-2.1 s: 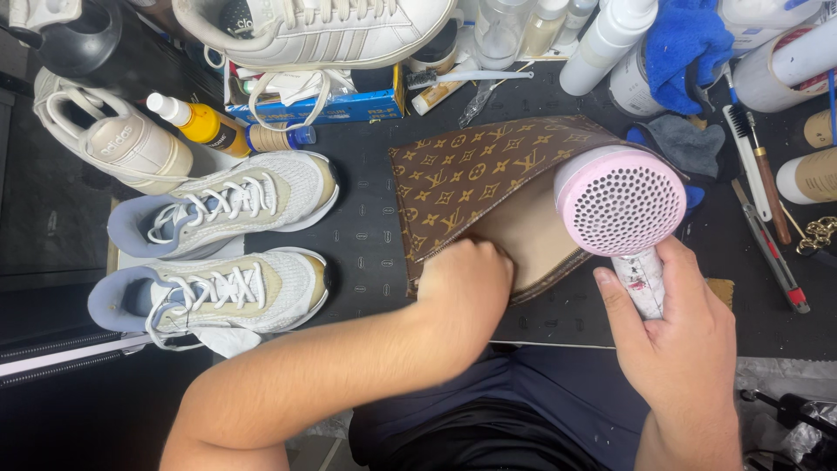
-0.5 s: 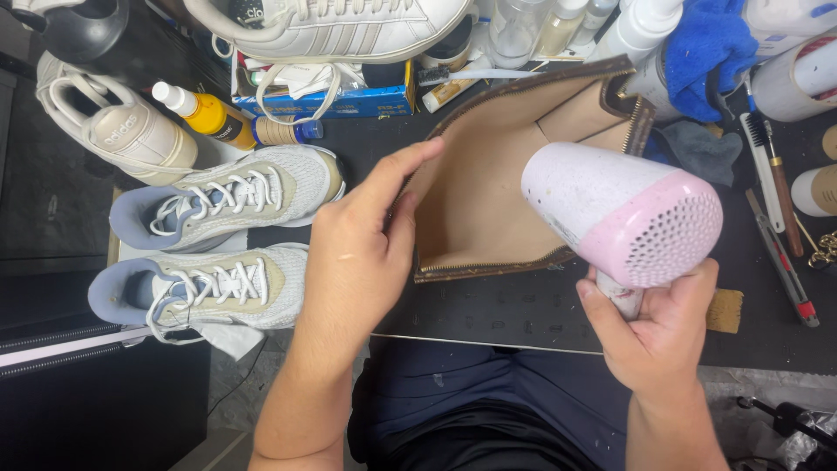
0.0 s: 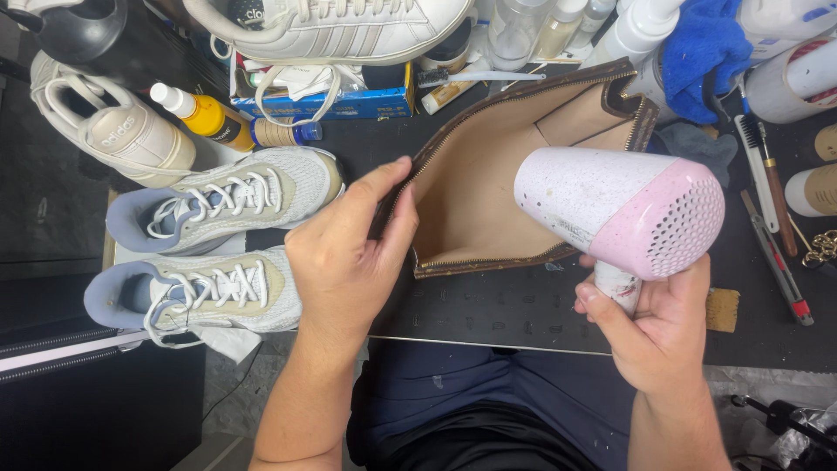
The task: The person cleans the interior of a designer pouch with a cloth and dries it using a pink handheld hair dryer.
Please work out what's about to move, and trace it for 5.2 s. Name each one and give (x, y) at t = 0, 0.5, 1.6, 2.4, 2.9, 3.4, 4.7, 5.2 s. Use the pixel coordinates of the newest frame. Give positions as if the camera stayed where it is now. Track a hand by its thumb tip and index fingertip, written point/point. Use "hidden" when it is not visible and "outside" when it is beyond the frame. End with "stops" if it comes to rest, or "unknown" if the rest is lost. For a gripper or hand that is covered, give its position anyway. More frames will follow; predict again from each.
brown monogram pouch: (504, 177) (516, 145) (504, 156) (524, 161) (492, 161) (506, 151) (503, 142) (491, 155)
pink and white hair dryer: (623, 212) (621, 205) (627, 203) (637, 197) (599, 210) (507, 263) (544, 220) (618, 150)
left hand: (411, 189)/(395, 156) (467, 223)/(472, 211) (428, 244)/(452, 216) (470, 101)/(498, 46) (471, 303)/(384, 200) (473, 258)/(397, 198) (459, 254)/(394, 202) (460, 256)/(391, 197)
right hand: (592, 292)/(654, 239) (589, 286)/(642, 251) (592, 285)/(642, 250) (590, 280)/(640, 235) (599, 270)/(636, 223) (556, 314)/(568, 256) (564, 286)/(595, 231) (591, 263)/(654, 215)

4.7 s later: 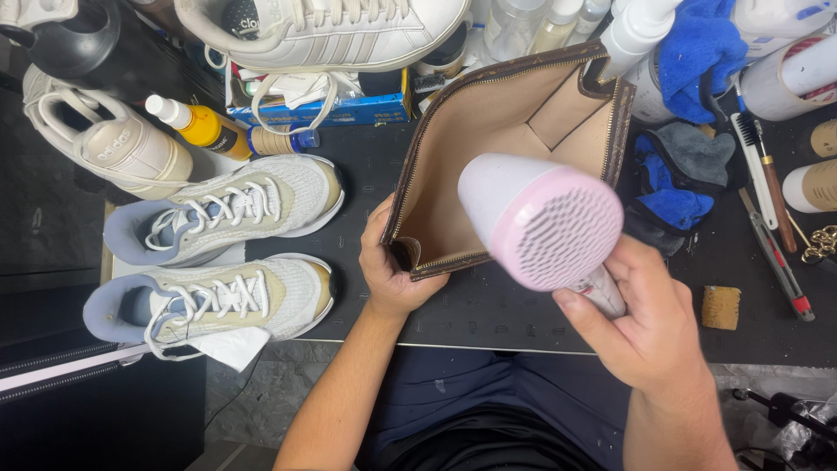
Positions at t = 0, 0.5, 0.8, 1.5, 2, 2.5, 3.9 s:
brown monogram pouch: (504, 147) (492, 159) (490, 161) (484, 162) (485, 159) (487, 151) (498, 155)
pink and white hair dryer: (545, 225) (619, 155) (620, 153) (612, 145) (609, 143) (610, 141) (613, 151)
left hand: (460, 258)/(395, 207) (461, 260)/(392, 202) (448, 262)/(357, 231) (562, 274)/(555, 208) (542, 250)/(544, 223) (497, 284)/(503, 251) (492, 266)/(491, 272)
right hand: (566, 291)/(597, 236) (593, 267)/(655, 219) (595, 264)/(656, 220) (589, 255)/(643, 212) stops

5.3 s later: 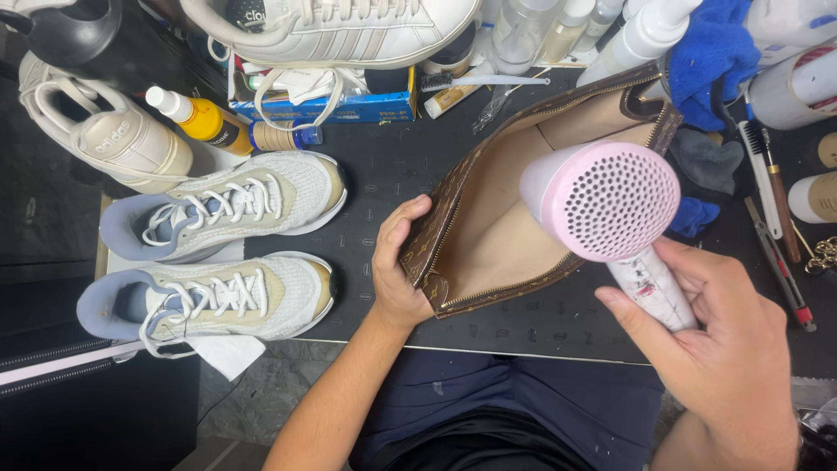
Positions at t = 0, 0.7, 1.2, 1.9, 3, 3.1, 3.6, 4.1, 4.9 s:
brown monogram pouch: (523, 203) (510, 187) (511, 182) (523, 196) (513, 163) (505, 161) (558, 151) (554, 186) (626, 305)
pink and white hair dryer: (604, 203) (586, 207) (585, 205) (623, 168) outside outside outside (832, 281) (832, 281)
left hand: (481, 271)/(405, 222) (478, 264)/(422, 234) (473, 263)/(424, 233) (470, 265)/(415, 233) (467, 248)/(410, 211) (461, 245)/(412, 204) (490, 261)/(489, 223) (542, 321)/(529, 238) (473, 414)/(515, 367)
right hand: (608, 296)/(664, 243) (611, 315)/(634, 262) (604, 314)/(628, 261) (634, 239)/(692, 208) (803, 254)/outside (833, 276)/outside (828, 321)/outside (604, 255)/(628, 224) unknown

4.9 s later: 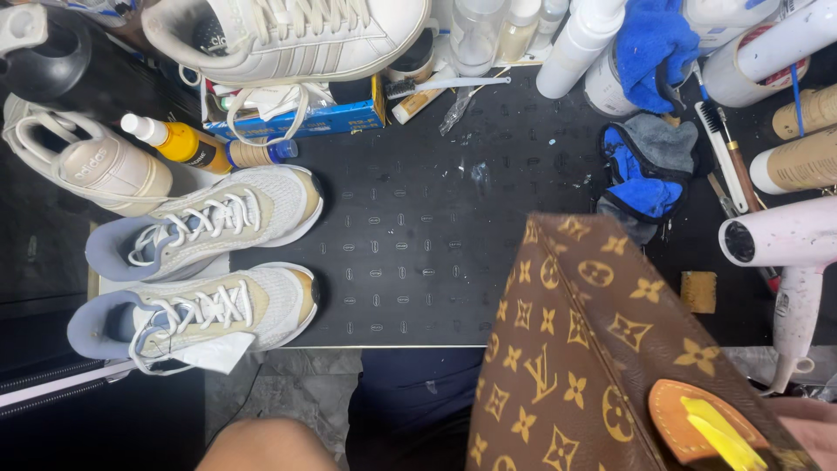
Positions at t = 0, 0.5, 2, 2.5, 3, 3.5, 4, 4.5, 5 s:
brown monogram pouch: (570, 278) (622, 351) (424, 255) (441, 251) (427, 254) (153, 195) (26, 210) (30, 209) (11, 225)
left hand: (429, 391)/(464, 343) (407, 378)/(447, 335) (453, 256)/(476, 250) (508, 239)/(543, 247) (376, 251)/(405, 233) outside outside outside outside

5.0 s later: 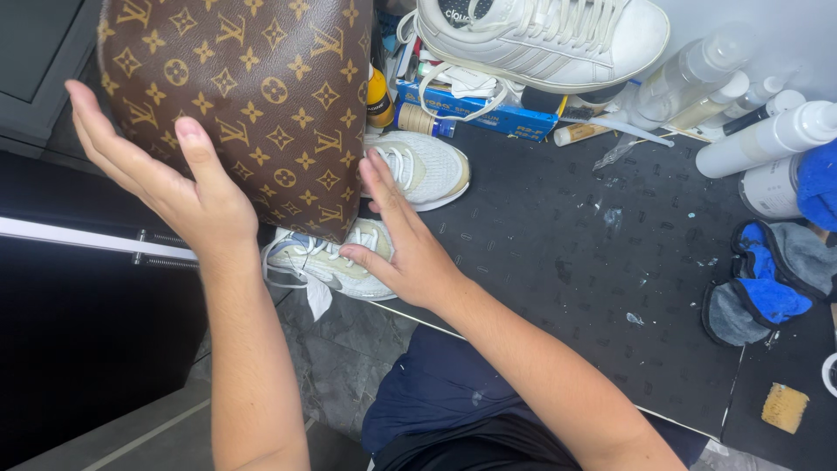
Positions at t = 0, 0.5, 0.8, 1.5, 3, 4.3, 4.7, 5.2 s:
brown monogram pouch: (242, 105) (258, 80) (252, 68) (263, 88) (260, 106) (507, 53) stops
white and beige running shoe: (327, 258) (327, 258) (327, 258) (333, 277) (350, 261) (459, 254) stops
left hand: (188, 127)/(87, 102) (350, 194)/(211, 157) (383, 207)/(237, 149) (350, 191)/(195, 119) (326, 220)/(217, 145) (478, 286)/(487, 280) (568, 325)/(575, 315) (634, 352)/(633, 347)
right hand: (344, 256)/(366, 161) (418, 275)/(438, 201) (520, 294)/(539, 250) (381, 335)/(383, 292) (426, 307)/(431, 274) (640, 366)/(654, 357) (745, 379)/(769, 375) outside

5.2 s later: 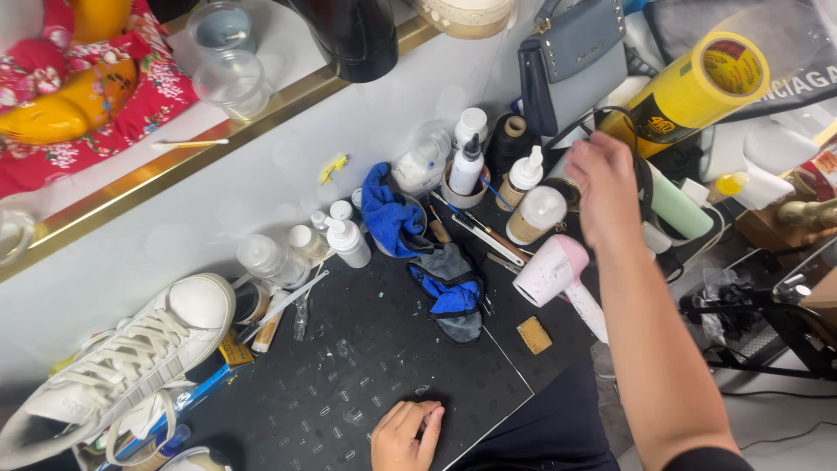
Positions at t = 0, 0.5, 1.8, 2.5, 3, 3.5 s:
blue-gray studded handbag: (575, 65) (610, 73) (467, 338) (355, 412) (360, 379) (363, 396)
left hand: (441, 410)/(438, 407) (444, 404)/(441, 403) (407, 455)/(398, 408) (296, 366)/(292, 354) (405, 371)/(339, 338) (411, 451)/(368, 342)
right hand: (581, 152)/(593, 137) (619, 93)/(584, 111) (504, 380)/(500, 316) (505, 283)/(499, 266) (602, 51)/(654, 32) unknown

